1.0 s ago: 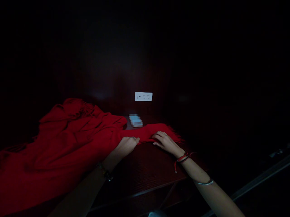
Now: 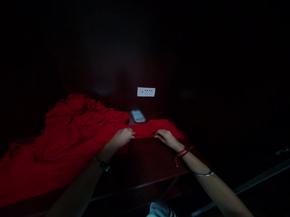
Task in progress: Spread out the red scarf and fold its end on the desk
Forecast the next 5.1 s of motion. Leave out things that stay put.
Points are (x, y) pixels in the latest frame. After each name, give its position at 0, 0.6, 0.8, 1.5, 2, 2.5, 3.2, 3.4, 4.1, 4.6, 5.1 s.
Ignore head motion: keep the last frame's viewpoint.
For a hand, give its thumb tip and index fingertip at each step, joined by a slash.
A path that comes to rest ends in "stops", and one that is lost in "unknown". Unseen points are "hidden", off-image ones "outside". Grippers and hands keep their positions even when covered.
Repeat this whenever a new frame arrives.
left hand: (133, 137)/(134, 136) (134, 138)/(135, 138) (133, 138)/(133, 139) (139, 140)/(140, 139) (140, 139)/(138, 140) (142, 140)/(142, 139) (139, 143)/(142, 143) (142, 140)/(145, 138) (143, 141)/(147, 135) (146, 148)/(145, 143) (138, 139)/(141, 140)
right hand: (155, 137)/(154, 137) (151, 140)/(148, 136) (150, 139)/(149, 138) (151, 138)/(151, 138) (149, 139)/(149, 140) (149, 138)/(150, 138) (152, 145)/(151, 147) (152, 145)/(151, 147) (154, 146)/(151, 147) (153, 143)/(151, 143) (162, 137)/(159, 135)

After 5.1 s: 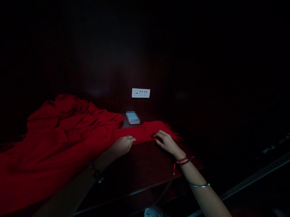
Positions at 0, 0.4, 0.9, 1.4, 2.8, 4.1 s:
left hand: (132, 142)/(135, 143) (131, 142)/(135, 142) (147, 146)/(149, 137) (152, 137)/(152, 138) (151, 140)/(151, 139) (145, 141)/(153, 140)
right hand: (156, 139)/(153, 137) (162, 135)/(160, 136) (163, 135)/(161, 136) (160, 138)/(159, 135) (175, 140)/(168, 136) (171, 140)/(168, 139)

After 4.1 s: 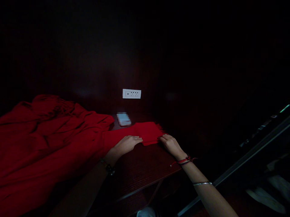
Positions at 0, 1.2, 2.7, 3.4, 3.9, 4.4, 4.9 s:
red fringed scarf: (58, 144) (60, 144) (59, 144) (62, 143) (65, 140) (67, 138) (58, 145)
left hand: (136, 143)/(144, 142) (148, 143)/(152, 141) (128, 154)/(133, 145) (128, 130)/(128, 129) (128, 119)/(128, 121) (128, 133)/(129, 127) (113, 152)/(114, 139)
right hand: (162, 140)/(158, 140) (154, 145)/(152, 145) (154, 143)/(153, 143) (144, 125)/(142, 124) (146, 121)/(145, 122) (145, 124)/(144, 121) (145, 135)/(142, 129)

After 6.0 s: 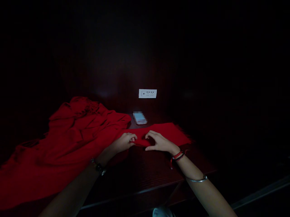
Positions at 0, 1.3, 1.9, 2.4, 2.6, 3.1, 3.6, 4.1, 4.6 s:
left hand: (133, 143)/(137, 141) (127, 143)/(131, 142) (128, 144)/(128, 144) (128, 143)/(129, 143) (128, 142)/(129, 142) (129, 140)/(129, 141) (129, 140)/(129, 141) (125, 143)/(129, 144) (123, 148)/(125, 148)
right hand: (146, 151)/(145, 140) (140, 145)/(139, 144) (137, 147)/(135, 138) (138, 141)/(137, 141) (140, 140)/(138, 141) (139, 140)/(139, 141) (139, 141)/(140, 141) (146, 141)/(143, 141) (154, 149)/(153, 150)

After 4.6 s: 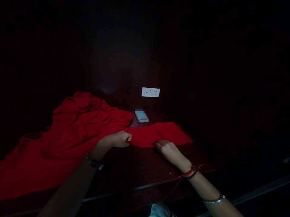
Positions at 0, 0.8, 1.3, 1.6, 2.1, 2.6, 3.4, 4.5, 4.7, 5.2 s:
left hand: (126, 144)/(127, 144) (132, 140)/(135, 140) (142, 150)/(144, 144) (143, 144)/(143, 144) (142, 143)/(141, 144) (143, 144)/(142, 143) (143, 145)/(141, 146) (147, 146)/(153, 142) (146, 142)/(151, 138) (141, 138)/(141, 133)
right hand: (156, 147)/(155, 148) (154, 144)/(155, 144) (155, 144)/(155, 144) (152, 145)/(151, 141) (151, 144)/(150, 146) (149, 145)/(149, 146) (151, 146)/(151, 147) (158, 147)/(154, 146) stops

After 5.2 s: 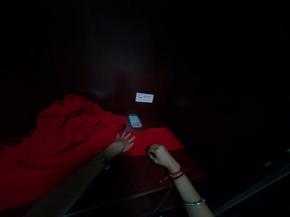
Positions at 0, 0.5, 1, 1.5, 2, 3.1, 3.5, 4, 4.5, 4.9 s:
red fringed scarf: (79, 141) (79, 142) (81, 141) (80, 142) (77, 144) (76, 144) (74, 145) stops
left hand: (133, 144)/(134, 138) (140, 145)/(140, 139) (144, 145)/(146, 139) (137, 152)/(139, 144) (136, 152)/(138, 144) (127, 157)/(130, 146) (122, 157)/(129, 152) (121, 151)/(121, 151) stops
right hand: (150, 154)/(147, 155) (150, 155)/(147, 156) (150, 156)/(147, 156) (150, 154)/(147, 155) (143, 159)/(141, 158) (142, 157)/(140, 156) (141, 152)/(139, 151) (131, 154)/(130, 153) (133, 151)/(132, 152) (128, 153)/(128, 152)

